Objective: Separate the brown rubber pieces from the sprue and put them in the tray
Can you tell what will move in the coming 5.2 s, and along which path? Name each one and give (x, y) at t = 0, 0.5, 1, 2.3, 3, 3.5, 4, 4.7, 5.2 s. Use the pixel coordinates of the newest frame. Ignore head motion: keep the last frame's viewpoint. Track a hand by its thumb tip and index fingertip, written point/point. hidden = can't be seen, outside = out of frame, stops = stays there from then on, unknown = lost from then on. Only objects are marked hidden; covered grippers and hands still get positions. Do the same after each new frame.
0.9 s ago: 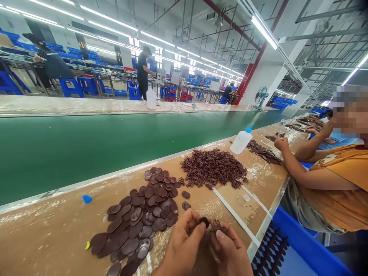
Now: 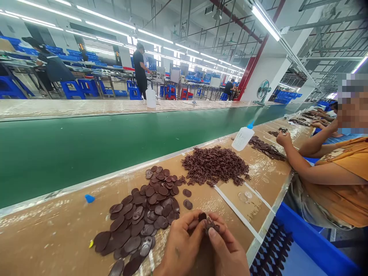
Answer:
brown oval rubber shell: (202, 217) (201, 217) (199, 215) (200, 231) (199, 232) (200, 230) (199, 229) (200, 232) (205, 229)
brown rubber piece with legs: (212, 226) (206, 222) (204, 220) (208, 225) (209, 225) (210, 224) (211, 223) stops
left hand: (210, 220)/(210, 223) (207, 221)/(202, 226) (201, 221)/(202, 225) (205, 235)/(209, 237) (205, 235)/(209, 237) (206, 233)/(211, 229) (207, 233)/(212, 220) (209, 233)/(217, 232) (209, 233)/(209, 244)
right hand: (213, 229)/(210, 223) (207, 225)/(204, 219) (203, 223)/(201, 219) (211, 228)/(206, 219) (211, 228)/(207, 218) (210, 227)/(207, 219) (213, 226)/(210, 224) stops

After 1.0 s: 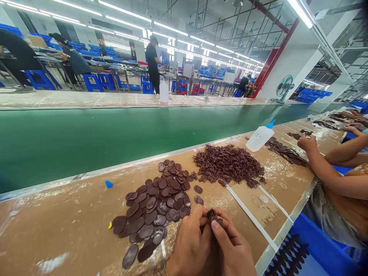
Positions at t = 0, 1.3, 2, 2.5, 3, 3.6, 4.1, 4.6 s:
brown oval rubber shell: (210, 214) (211, 231) (211, 231) (211, 230) (211, 229) (212, 232) (217, 229) (214, 235)
brown rubber piece with legs: (215, 219) (220, 226) (221, 226) (222, 224) (223, 224) (224, 224) (226, 226) (224, 228)
left hand: (213, 221)/(214, 224) (217, 236)/(220, 238) (216, 235)/(220, 237) (218, 233)/(223, 230) (218, 233)/(224, 221) (221, 234)/(230, 235) (222, 234)/(221, 245) (221, 236)/(224, 238)
right hand: (215, 223)/(211, 218) (223, 229)/(218, 219) (223, 229)/(218, 218) (222, 228)/(218, 219) (225, 228)/(221, 225) stops

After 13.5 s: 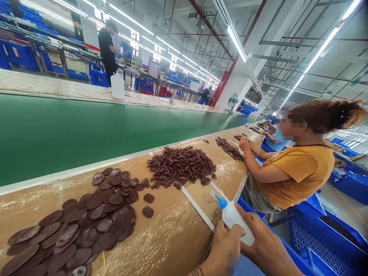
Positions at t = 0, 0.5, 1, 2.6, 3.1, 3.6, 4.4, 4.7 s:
white glue bottle with blue nozzle: (236, 221) (238, 219) (238, 217) (210, 136) (205, 136) stops
brown oval rubber shell: (148, 212) (148, 212) (148, 212) hidden hidden hidden (177, 230) (177, 231)
brown rubber piece with legs: hidden hidden hidden hidden hidden (217, 175) (217, 238) (207, 239)
right hand: (243, 237)/(235, 206) (245, 232)/(236, 203) (250, 231)/(235, 202) (204, 136)/(214, 131) (211, 144)/(212, 143) (213, 176)/(217, 179) (223, 239)/(213, 232) (213, 237)/(205, 241)

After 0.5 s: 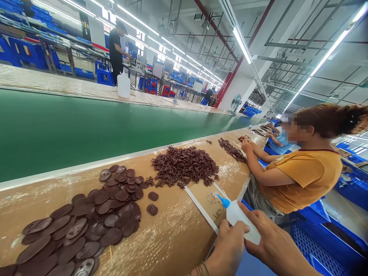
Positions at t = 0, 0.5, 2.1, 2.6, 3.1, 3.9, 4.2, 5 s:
white glue bottle with blue nozzle: (241, 221) (242, 219) (213, 137) (209, 137) stops
brown oval rubber shell: (152, 209) (152, 209) hidden hidden hidden (180, 229) (180, 230) (180, 245)
brown rubber piece with legs: hidden hidden hidden hidden (221, 176) (221, 238) (211, 239) (202, 244)
right hand: (248, 234)/(239, 205) (253, 233)/(238, 203) (208, 136)/(218, 133) (214, 145)/(216, 144) (216, 177)/(220, 180) (227, 240)/(216, 233) (217, 237)/(209, 241) (203, 240)/(202, 249)

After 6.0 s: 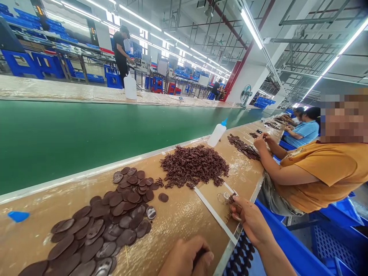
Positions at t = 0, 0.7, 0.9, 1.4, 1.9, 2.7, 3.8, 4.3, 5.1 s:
brown oval rubber shell: (199, 255) (200, 256) (200, 256) (201, 255) (201, 250) (197, 242) (195, 228) (192, 228) (189, 229)
brown rubber piece with legs: (232, 198) (231, 198) (231, 198) (232, 197) (253, 227) (245, 242) (203, 235) (195, 233) (196, 229)
left hand: (206, 256)/(209, 261) (210, 257)/(211, 263) (210, 257)/(210, 263) (209, 257)/(210, 262) (208, 251)/(212, 248) (212, 248)/(211, 244) (202, 231)/(197, 237) unknown
right hand: (233, 196)/(233, 202) (232, 196)/(234, 203) (234, 196)/(235, 203) (235, 195)/(234, 200) (259, 229)/(254, 235) (250, 242)/(242, 250) (205, 239)/(201, 229) (197, 235)/(192, 229) (195, 233)/(192, 223)

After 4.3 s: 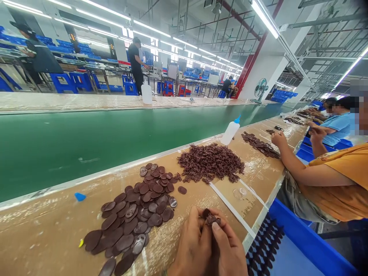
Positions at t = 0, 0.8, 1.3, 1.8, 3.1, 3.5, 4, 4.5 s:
brown oval rubber shell: (211, 216) (208, 217) (209, 219) (209, 220) (207, 223) (208, 222) (291, 249) outside
brown rubber piece with legs: (213, 220) (214, 218) (216, 219) (215, 219) (214, 224) (215, 223) (297, 251) outside
right hand: (215, 222)/(210, 217) (214, 220)/(210, 213) (215, 222)/(210, 212) (215, 223)/(210, 213) (214, 227)/(211, 226) (215, 228)/(210, 222) (294, 253)/(284, 246) outside

